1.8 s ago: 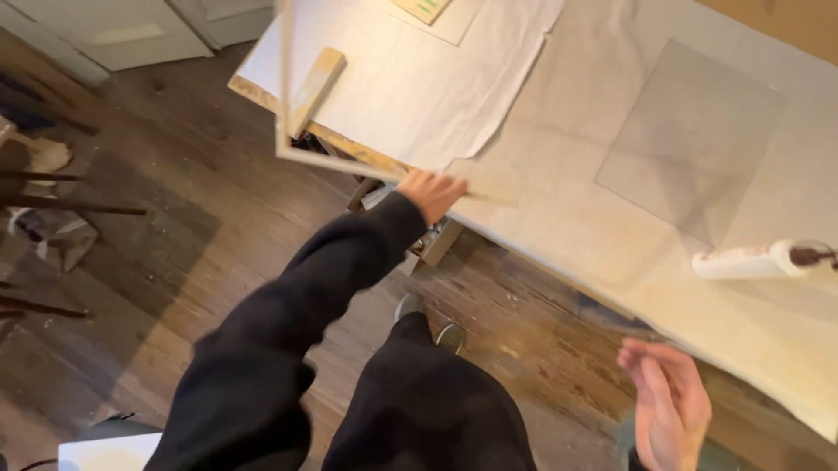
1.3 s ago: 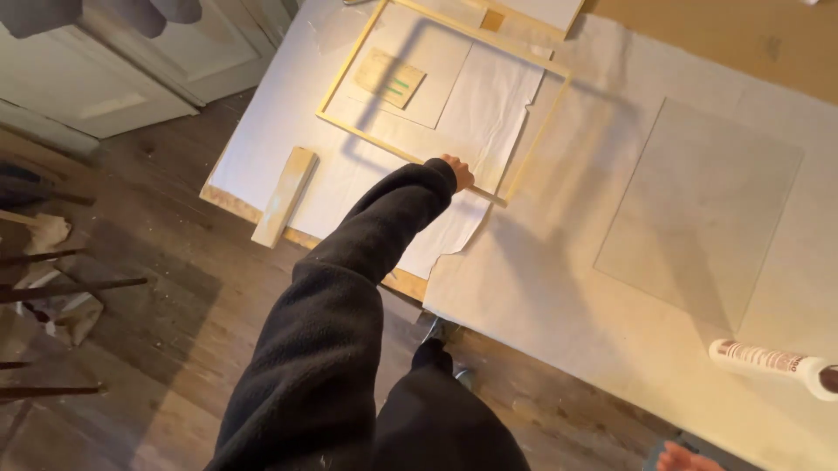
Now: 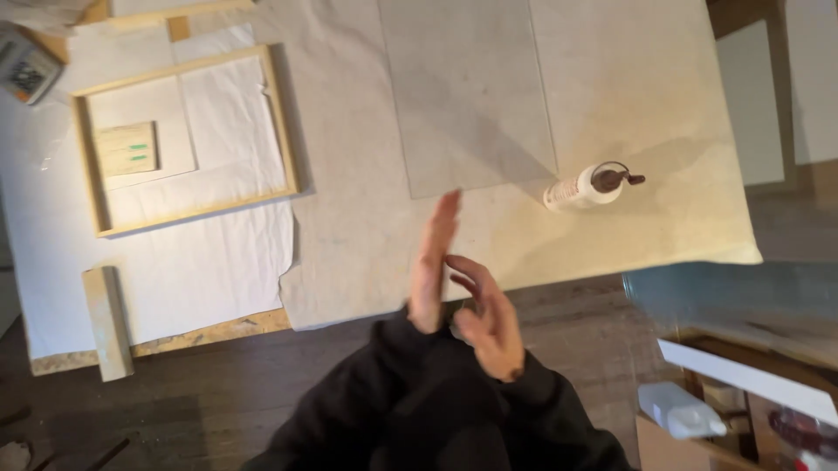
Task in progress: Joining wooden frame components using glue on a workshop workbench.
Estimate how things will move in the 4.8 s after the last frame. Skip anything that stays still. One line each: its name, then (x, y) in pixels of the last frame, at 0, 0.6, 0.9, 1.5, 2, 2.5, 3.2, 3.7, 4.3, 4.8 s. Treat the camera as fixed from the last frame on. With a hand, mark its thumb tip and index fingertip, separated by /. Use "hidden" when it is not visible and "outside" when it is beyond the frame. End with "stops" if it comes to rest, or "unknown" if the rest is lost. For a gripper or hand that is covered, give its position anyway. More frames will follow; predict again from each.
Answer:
left hand: (418, 250)/(436, 193) (361, 356)/(388, 189) (342, 461)/(341, 296) outside/(268, 332) (285, 463)/(282, 325) (241, 406)/(272, 289) (253, 394)/(307, 264) outside/(231, 412) (384, 397)/(382, 326) (230, 111)/(219, 108)
right hand: (463, 324)/(460, 262) outside/(432, 321) outside outside/(369, 435) outside/(375, 432) (454, 458)/(404, 398) (388, 421)/(365, 343) outside/(254, 460) (386, 269)/(375, 239) (417, 188)/(418, 189)

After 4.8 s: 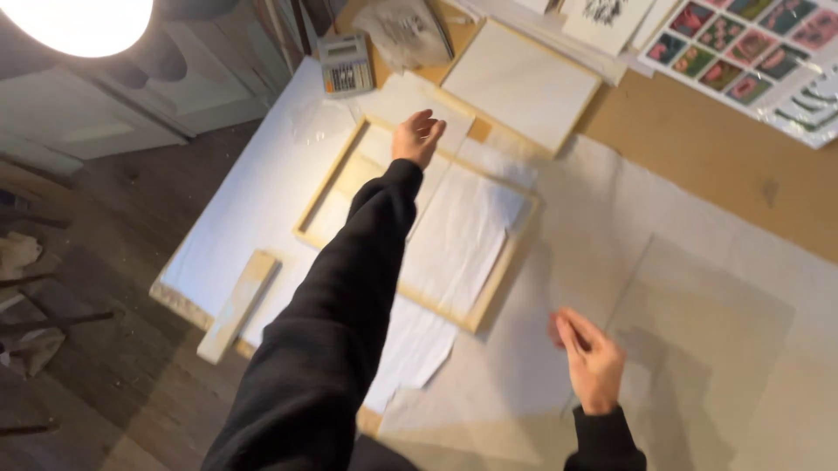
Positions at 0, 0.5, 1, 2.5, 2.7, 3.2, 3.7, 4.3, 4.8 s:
small wooden frame: (521, 86) (521, 86) (521, 21) outside outside outside outside outside outside
stack of white backing boards: (521, 86) (521, 86) (523, 14) (638, 12) outside outside (607, 2) (598, 15) (617, 28)
left hand: (441, 127)/(430, 115) (448, 54)/(449, 50) outside outside outside outside outside outside outside
right hand: (565, 325)/(561, 324) (555, 233)/(549, 229) (571, 141)/(571, 133) outside outside outside/(678, 3) outside outside outside

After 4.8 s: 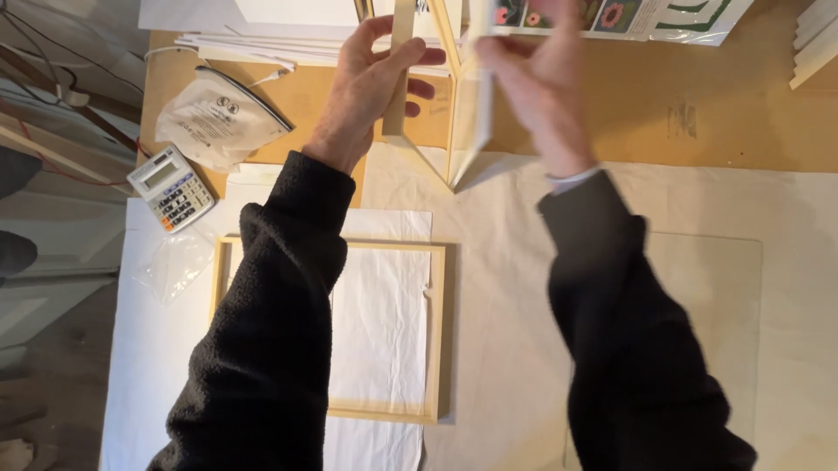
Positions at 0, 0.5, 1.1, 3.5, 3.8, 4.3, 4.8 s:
small wooden frame: (422, 81) (429, 73) (424, 76) outside (478, 342) stops
stack of white backing boards: (474, 85) (561, 109) (584, 127) (534, 134) (534, 134) (559, 119) (593, 92)
left hand: (414, 47)/(405, 20) (413, 20)/(427, 22) (432, 46)/(444, 26) (475, 443)/(472, 415) (456, 191)/(435, 154) (485, 133)/(461, 109) (478, 121)/(471, 108)
right hand: (483, 49)/outside (653, 120)/(697, 66) (662, 148)/(697, 102) outside (600, 247)/(618, 235) (607, 142)/(644, 126) (691, 91)/(701, 52)

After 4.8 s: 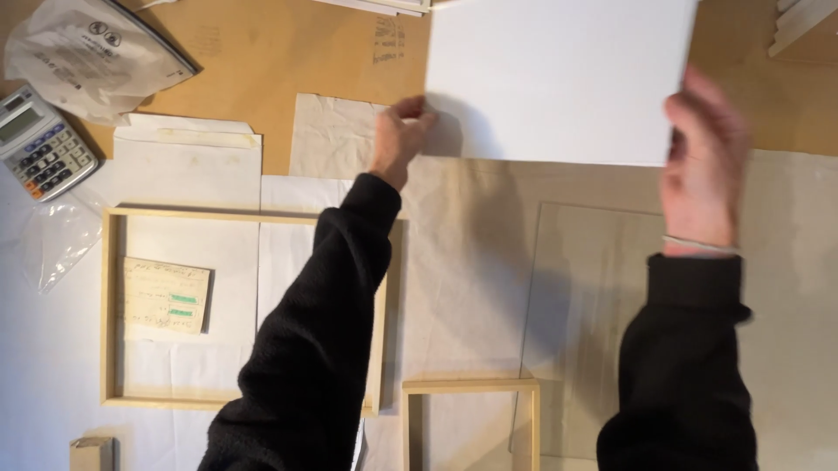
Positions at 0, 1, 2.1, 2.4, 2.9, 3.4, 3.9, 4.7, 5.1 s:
stack of white backing boards: (553, 72) (374, 118) (373, 117) (372, 117) (377, 123) (375, 126) (377, 127) (392, 183) (417, 192)
left hand: (434, 120)/(424, 100) (364, 175)/(339, 99) (341, 152)/(323, 76) (340, 150)/(322, 76) (348, 160)/(328, 89) (338, 168)/(325, 90) (342, 173)/(325, 93) (294, 230)/(287, 190) (303, 243)/(299, 206)
right hand: (669, 112)/(683, 68) (413, 148)/(445, 84) (364, 129)/(358, 47) (383, 116)/(369, 43) (372, 127)/(363, 51) (371, 140)/(357, 59) (380, 183)/(343, 94) (352, 204)/(329, 174) (328, 248)/(284, 207)

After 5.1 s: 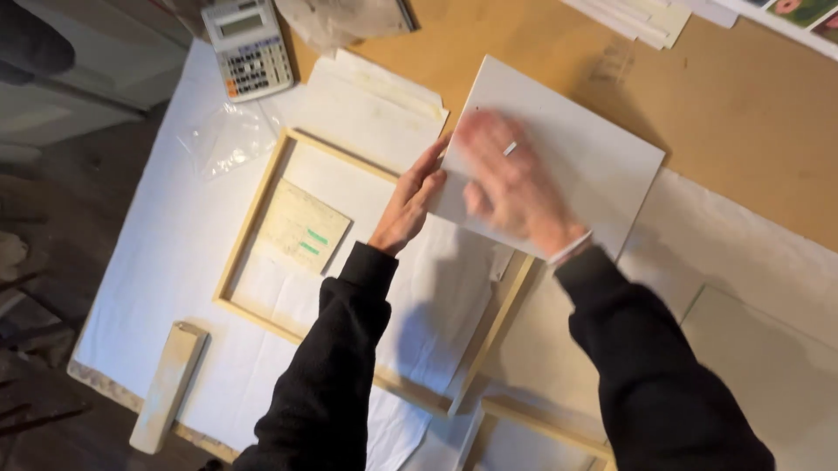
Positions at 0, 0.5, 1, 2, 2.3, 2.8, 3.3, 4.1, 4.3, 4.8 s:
stack of white backing boards: (545, 165) (540, 162) (540, 158) (538, 155) (539, 161) (536, 159) (535, 157) (529, 145) stops
left hand: (445, 173)/(452, 136) (456, 174)/(439, 122) (453, 170)/(440, 120) (453, 176)/(442, 122) (455, 180)/(443, 131) (452, 173)/(434, 123) (453, 174)/(439, 128) (446, 169)/(431, 120) stops
right hand: (470, 186)/(451, 131) (470, 174)/(458, 118) (473, 168)/(455, 113) (462, 164)/(459, 107) (484, 141)/(485, 91) (502, 140)/(505, 81) (510, 123)/(518, 67) (452, 145)/(448, 93) (466, 142)/(471, 86) (445, 169)/(436, 112)

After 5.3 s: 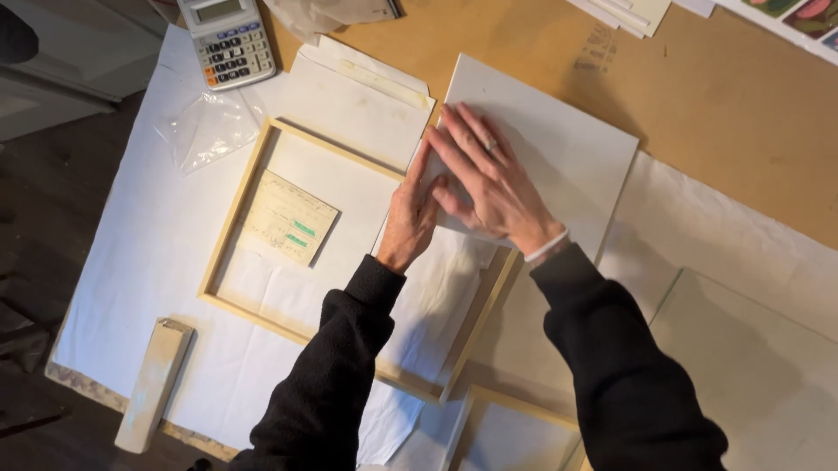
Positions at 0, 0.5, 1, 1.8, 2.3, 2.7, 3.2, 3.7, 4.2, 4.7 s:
stack of white backing boards: (529, 157) (519, 166) (521, 170) (519, 172) (523, 174) (525, 168) (527, 175) (583, 131) (658, 62) (624, 152)
left hand: (440, 188)/(431, 137) (438, 193)/(424, 145) (438, 192)/(422, 146) (436, 201)/(421, 153) (440, 196)/(423, 150) (442, 192)/(425, 143) (448, 189)/(435, 142) (514, 136)/(507, 75) (662, 102)/(783, 24) (524, 398)/(531, 357)
right hand: (435, 184)/(429, 127) (529, 127)/(580, 98) (451, 145)/(483, 93) (491, 139)/(517, 98) (437, 203)/(436, 150) (447, 223)/(438, 167) (570, 187)/(597, 151) (616, 253)/(658, 220) (611, 142)/(616, 132) (635, 224)/(633, 223)

